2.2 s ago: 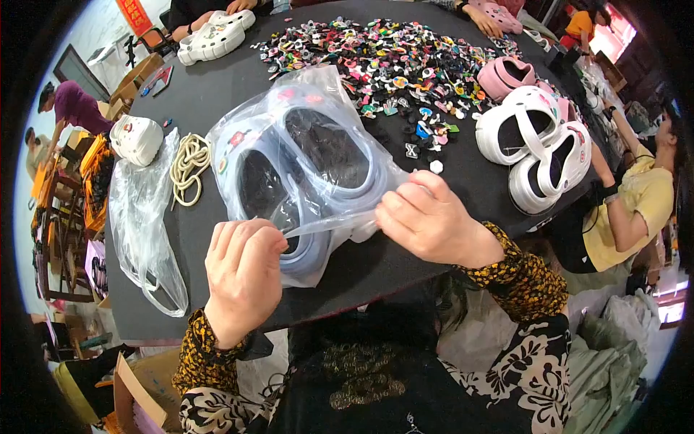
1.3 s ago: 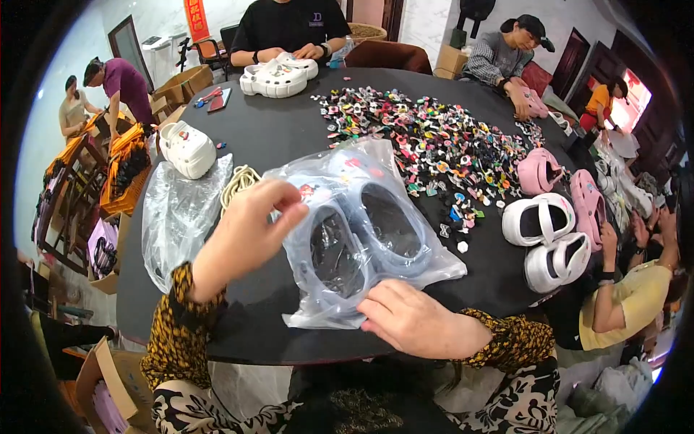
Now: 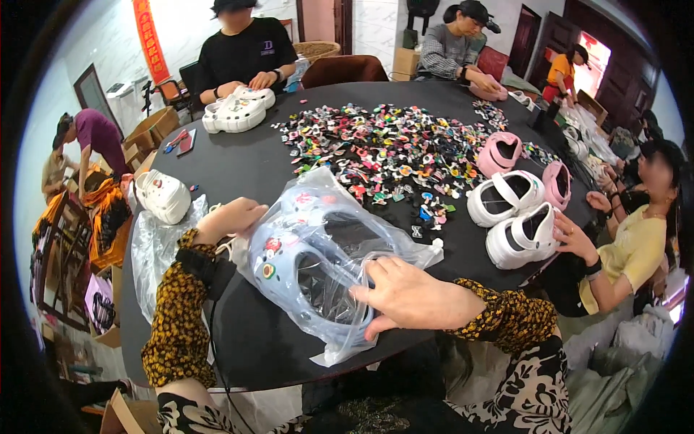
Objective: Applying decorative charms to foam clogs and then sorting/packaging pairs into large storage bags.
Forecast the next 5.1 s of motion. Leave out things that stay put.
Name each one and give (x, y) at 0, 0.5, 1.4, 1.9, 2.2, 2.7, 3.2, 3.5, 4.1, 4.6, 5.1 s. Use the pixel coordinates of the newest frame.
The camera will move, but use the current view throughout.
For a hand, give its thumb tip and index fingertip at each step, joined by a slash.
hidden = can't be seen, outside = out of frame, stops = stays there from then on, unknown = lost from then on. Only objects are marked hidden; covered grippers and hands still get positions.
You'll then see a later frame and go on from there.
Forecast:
light blue clog with avocado charm: (301, 280) (314, 284) (370, 365) (382, 345) (386, 329) (389, 320) (396, 306) (407, 301) (429, 297) (436, 307) (388, 269)
light blue clog with donut charm: (345, 230) (352, 229) (374, 280) (383, 272) (386, 254) (405, 233) (413, 226) (415, 218) (442, 219) (431, 229) (412, 209)
clear plastic shoe bag: (325, 260) (342, 266) (362, 311) (329, 297) (321, 283) (296, 281) (299, 281) (301, 262) (278, 230) (244, 212) (187, 169)
left hand: (265, 209)/(257, 222) (280, 217)/(276, 226) (264, 202)/(284, 212) (252, 196)/(259, 208) (236, 187)/(244, 201) (211, 187)/(221, 205) (226, 253)/(240, 266) (245, 272)/(252, 290) (191, 203)/(198, 210) (157, 206)/(164, 211) (147, 196)/(156, 192)
right hand: (372, 337)/(361, 292) (366, 293)/(386, 272) (421, 358)/(459, 338) (414, 345)/(452, 329) (427, 322)/(461, 310) (475, 310)/(511, 290) (478, 281)/(504, 268) (465, 276)/(505, 270) (450, 281)/(497, 281) (477, 279)/(509, 265) (434, 247)/(466, 246)

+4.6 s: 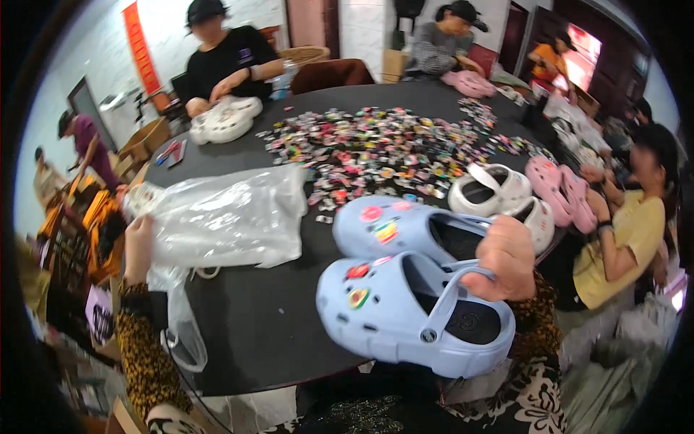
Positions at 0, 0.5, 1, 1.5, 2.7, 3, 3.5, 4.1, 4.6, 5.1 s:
light blue clog with avocado charm: (407, 312) (378, 268) (373, 269) (377, 271) (375, 271) stops
light blue clog with donut charm: (407, 231) (388, 211) (384, 213) (397, 215) stops
clear plastic shoe bag: (228, 219) (167, 181) (146, 227) (162, 168) (162, 168) (162, 168) (186, 182) (193, 183) stops
white clog with red charm: (141, 200) (141, 200) (141, 200) (153, 204) (219, 200) (249, 226) (207, 217) (189, 211) (190, 217) (184, 214)
left hand: (147, 215)/(155, 220) (137, 207)/(146, 202) (178, 260)/(179, 266) (153, 199)/(145, 199) (186, 179)/(185, 182) (234, 203)/(232, 202) (191, 195)/(190, 199) (169, 190)/(165, 191) (184, 197)/(169, 178) (328, 302)/(332, 254)
right hand: (455, 282)/(490, 267) (413, 249)/(447, 247) (414, 275)/(446, 263) (421, 278)/(444, 272) (416, 283)/(438, 274) (415, 284)/(437, 275) (414, 285)/(436, 275) (413, 284)/(437, 275) (412, 285)/(436, 276) (409, 280)/(436, 274)

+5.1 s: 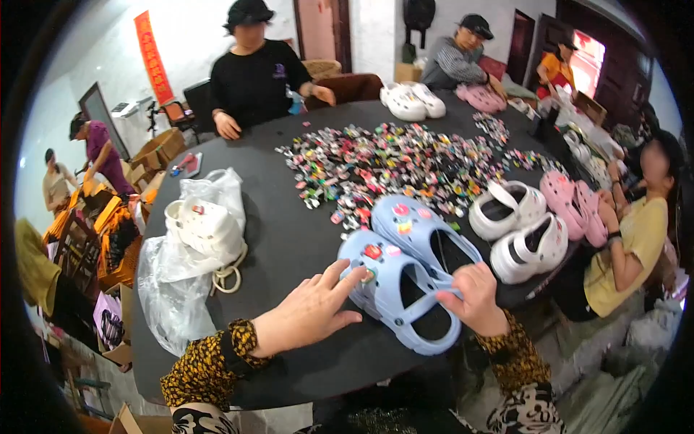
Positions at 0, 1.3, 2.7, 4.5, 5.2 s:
light blue clog with avocado charm: (393, 288) (312, 292) (288, 260) stops
light blue clog with donut charm: (423, 233) (378, 287) (346, 279) (354, 272) (353, 271)
round orange and blue charm: hidden hidden hidden (403, 203) (387, 219)
left hand: (354, 318)/(359, 272) (299, 324)/(304, 301) (281, 342)/(293, 318) (350, 287)/(346, 266) (348, 287)/(344, 267)
right hand: (432, 295)/(457, 289) (384, 326)/(384, 315) (411, 186)/(409, 183) (411, 193)/(403, 188) (393, 217)/(382, 209)

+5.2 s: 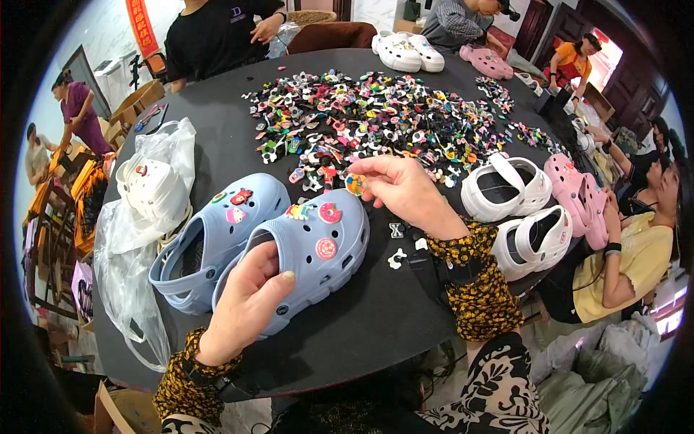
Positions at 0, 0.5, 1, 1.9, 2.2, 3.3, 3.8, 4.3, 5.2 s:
round orange and blue charm: (355, 183) (333, 211) (321, 227) (312, 235) (310, 237) (311, 252) stops
right hand: (364, 182)/(349, 170) (342, 206)/(335, 195) (335, 221)/(331, 217) (330, 235)/(325, 227) (329, 241)/(323, 232) (333, 264)/(323, 254) (329, 292)/(321, 260) (338, 295)/(317, 254) (335, 287)/(315, 254)

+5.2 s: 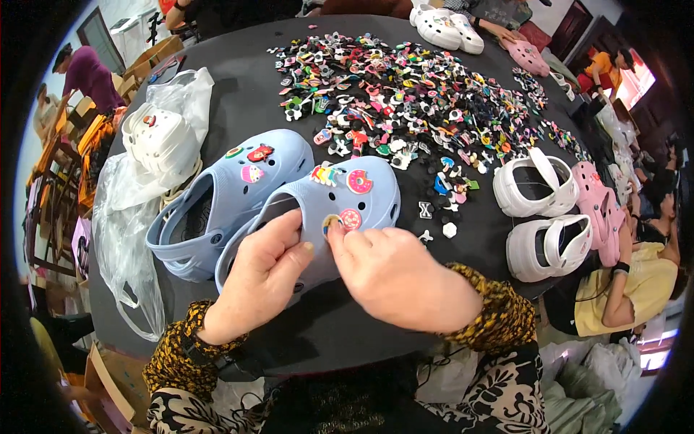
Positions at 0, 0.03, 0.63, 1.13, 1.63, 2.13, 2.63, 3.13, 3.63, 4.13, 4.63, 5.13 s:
light blue clog with donut charm: (317, 217) (316, 218) (318, 224) (320, 224) (331, 251) (330, 251) (329, 250) (329, 251) (329, 251) (329, 251) (327, 252) (322, 254)
round orange and blue charm: (332, 225) (330, 225) (334, 228) (332, 230) (344, 270) stops
left hand: (308, 250)/(308, 238) (307, 250)/(309, 236) (306, 244)/(319, 216) (302, 251)/(308, 232) (308, 286)/(317, 256) (312, 284)/(321, 256) (312, 285)/(323, 255) (314, 285)/(325, 252) (314, 285)/(325, 251) (314, 283)/(325, 254) (315, 283)/(326, 249) (322, 281)/(325, 261)
right hand: (356, 265)/(338, 227) (358, 265)/(338, 227) (429, 138)/(415, 130) (426, 139)/(419, 136) (406, 169)/(396, 147) (403, 166)/(400, 150) (411, 146)/(409, 146) (405, 155)/(399, 140) (406, 158)/(398, 143) (397, 161)/(382, 146) (405, 148)/(390, 137) (398, 140)/(384, 126)

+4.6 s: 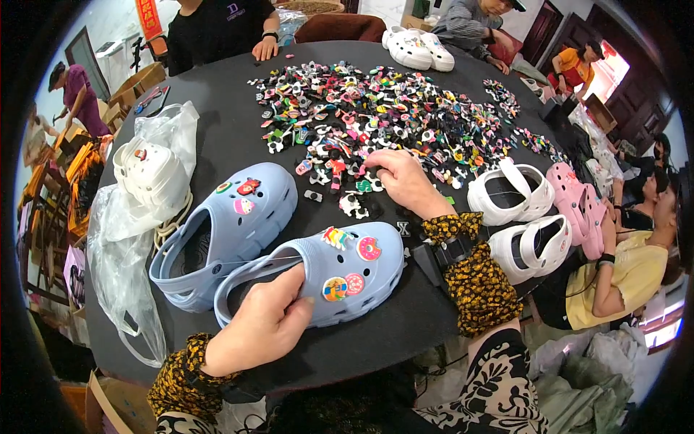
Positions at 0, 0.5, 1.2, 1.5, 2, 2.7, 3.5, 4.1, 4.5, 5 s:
light blue clog with avocado charm: (224, 229) (224, 229) (224, 229) (224, 229) (224, 229) (224, 229) (235, 223) (243, 185) (270, 184) (264, 192)
light blue clog with donut charm: (317, 273) (312, 276) (308, 277) (311, 279) (315, 292) stops
small pink charm: hidden (364, 138) (381, 154) (341, 166) (306, 229) (288, 245) (309, 204) (325, 179) (328, 174) (317, 186)
left hand: (308, 303)/(316, 272) (314, 300)/(316, 282) (309, 297)/(301, 290) (313, 296)/(310, 287) (271, 263)/(283, 261) (275, 251)/(285, 255) (207, 203)/(225, 221) (247, 199)/(260, 198) (300, 211)/(304, 211) (309, 223)/(289, 238)
right hand: (383, 172)/(369, 162) (377, 164)/(363, 152) (387, 153)/(381, 149) (357, 168)/(350, 157) (326, 241)/(314, 219) (308, 252)/(294, 227) (319, 212)/(321, 201) (337, 179)/(339, 172) (338, 183)/(347, 175) (331, 202)/(331, 184)

